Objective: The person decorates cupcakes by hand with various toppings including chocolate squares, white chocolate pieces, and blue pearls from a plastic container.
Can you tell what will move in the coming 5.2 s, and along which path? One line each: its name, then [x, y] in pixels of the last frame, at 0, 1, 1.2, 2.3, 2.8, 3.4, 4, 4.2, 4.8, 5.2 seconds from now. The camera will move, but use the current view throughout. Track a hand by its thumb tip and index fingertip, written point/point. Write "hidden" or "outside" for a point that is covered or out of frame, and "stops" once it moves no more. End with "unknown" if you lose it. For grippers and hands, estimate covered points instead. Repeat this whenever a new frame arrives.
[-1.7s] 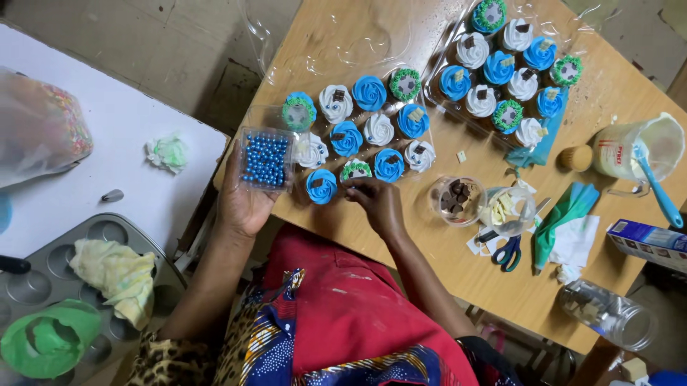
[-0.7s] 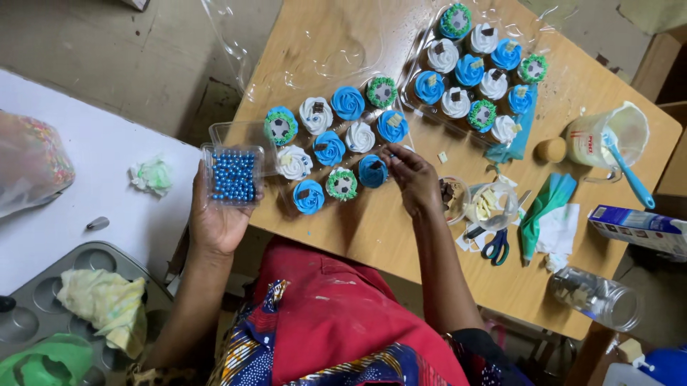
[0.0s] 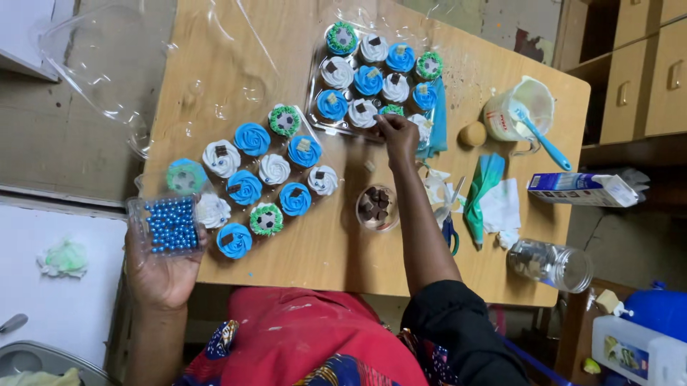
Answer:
clear plastic container of blue pearls: [172, 225] [249, 196] [254, 194] [326, 193] [342, 207] [336, 207] [300, 219] [297, 216] [288, 217] [290, 217]
left hand: [133, 221]/[164, 195] [217, 183]/[245, 168] [226, 183]/[245, 167] [309, 181]/[329, 189] [331, 188]/[351, 198] [317, 188]/[338, 186] [271, 203]/[298, 200] [270, 201]/[296, 196] [263, 208]/[286, 197] [266, 205]/[289, 193]
right hand: [375, 115]/[376, 118] [420, 84]/[415, 84] [412, 78]/[411, 81] [344, 202]/[338, 204] [355, 207]/[352, 206] [408, 124]/[406, 114] [360, 71]/[359, 66] [349, 76]/[345, 70] [379, 35]/[379, 37] [380, 32]/[384, 44]

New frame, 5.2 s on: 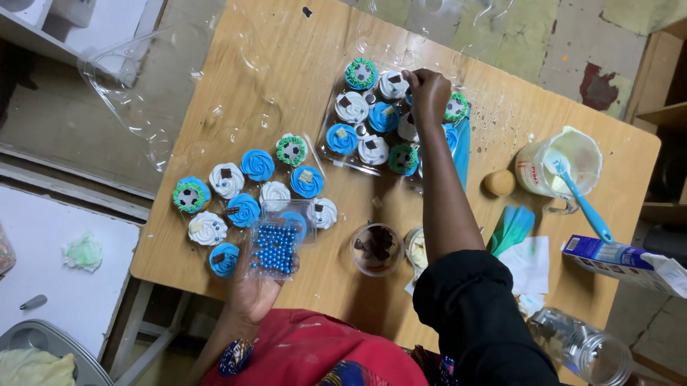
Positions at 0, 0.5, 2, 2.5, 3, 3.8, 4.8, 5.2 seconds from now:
clear plastic container of blue pearls: [274, 249] [274, 248] [291, 252] [318, 259] [354, 267] stops
left hand: [249, 235]/[278, 224] [246, 234]/[274, 233] [265, 234]/[293, 234] [298, 243]/[319, 238] [349, 253]/[360, 263] [338, 250]/[356, 256] [337, 249]/[355, 255] [339, 245]/[365, 254]
right hand: [402, 70]/[406, 81] [406, 175]/[406, 184] [425, 200]/[428, 196] [383, 243]/[387, 238] [356, 283]/[351, 281] [440, 202]/[447, 192] [435, 173]/[439, 164] [359, 278]/[360, 275]

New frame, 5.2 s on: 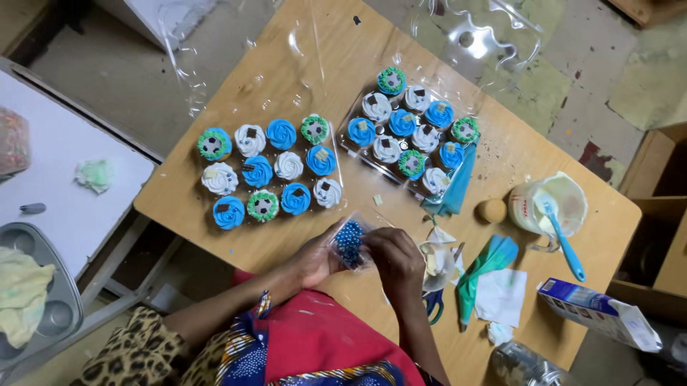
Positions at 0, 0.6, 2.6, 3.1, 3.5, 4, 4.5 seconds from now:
plastic bag of rainbow sprinkles: [12, 143] hidden outside outside [15, 291] [112, 339] [137, 316]
left hand: [343, 218]/[364, 234] [339, 226]/[345, 243] outside outside [35, 364]/[31, 374] [143, 372]/outside [161, 364]/[171, 359]
right hand: [358, 244]/[360, 240] [307, 275]/[308, 258] [393, 279]/[403, 266] outside [99, 325]/[99, 338] [137, 354]/[142, 364] [173, 263]/[174, 259]

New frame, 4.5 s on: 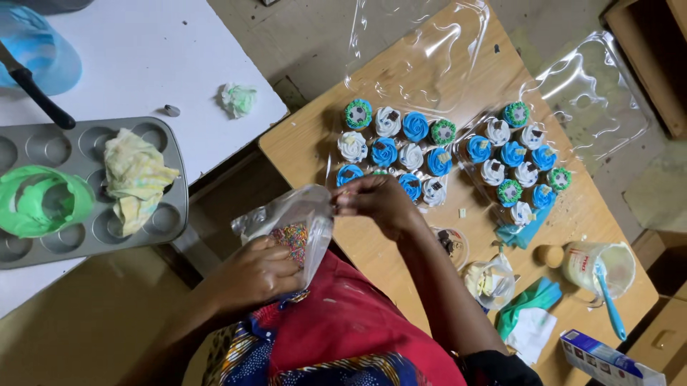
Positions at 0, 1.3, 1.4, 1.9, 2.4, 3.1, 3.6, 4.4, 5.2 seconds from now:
plastic bag of rainbow sprinkles: [288, 234] [274, 217] [273, 216] [275, 218] [272, 217] [273, 217] [276, 214] [266, 196] [260, 174]
left hand: [289, 283]/[298, 282] [268, 276]/[281, 271] [267, 278]/[281, 272] [268, 277]/[282, 273] [264, 279]/[280, 273] [265, 277]/[278, 272] [272, 273]/[280, 269] [266, 251]/[277, 246] [251, 227]/[266, 222]
right hand: [339, 198]/[336, 195] [366, 144]/[369, 144] [367, 145]/[370, 145] [367, 147]/[368, 146] [395, 124]/[394, 119] [391, 121]/[391, 116] [366, 173]/[365, 172] [358, 183]/[358, 179] [443, 197]/[442, 189]

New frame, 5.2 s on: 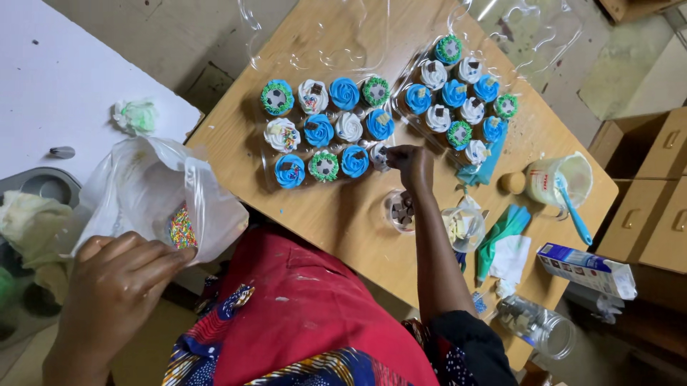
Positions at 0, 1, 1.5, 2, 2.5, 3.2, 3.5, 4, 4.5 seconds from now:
plastic bag of rainbow sprinkles: [166, 206] [167, 212] [167, 209] [178, 204] [183, 208] [176, 213] [189, 215] [243, 232] [239, 245]
left hand: [177, 267]/[192, 256] [181, 278]/[190, 271] [180, 271]/[193, 262] [194, 268]/[205, 259] [197, 267]/[210, 259] [194, 280]/[211, 264] [208, 273]/[222, 266] [255, 285]/[267, 288] [246, 303]/[252, 295]
right hand: [392, 158]/[390, 150] [390, 124]/[388, 116] [396, 121]/[396, 119] [358, 158]/[355, 155] [356, 145]/[356, 142] [330, 113]/[325, 108] [238, 198]/[237, 201] [221, 238]/[221, 244] [217, 259]/[221, 269]

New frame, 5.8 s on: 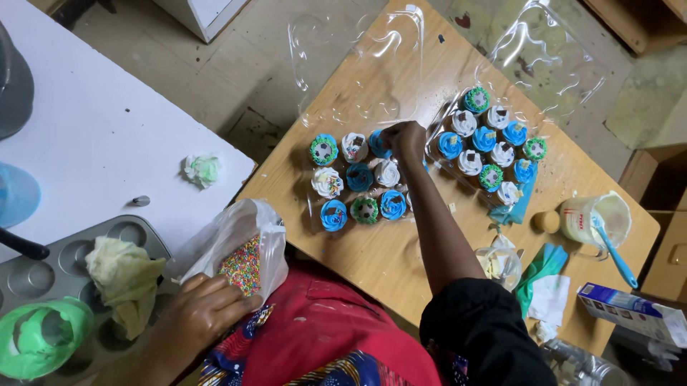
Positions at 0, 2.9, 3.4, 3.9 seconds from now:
plastic bag of rainbow sprinkles: [236, 255] hidden hidden [250, 239]
right hand: [389, 137]/[384, 135] [476, 113]/[478, 109] [521, 102]/[520, 101] [514, 103]/[515, 101]

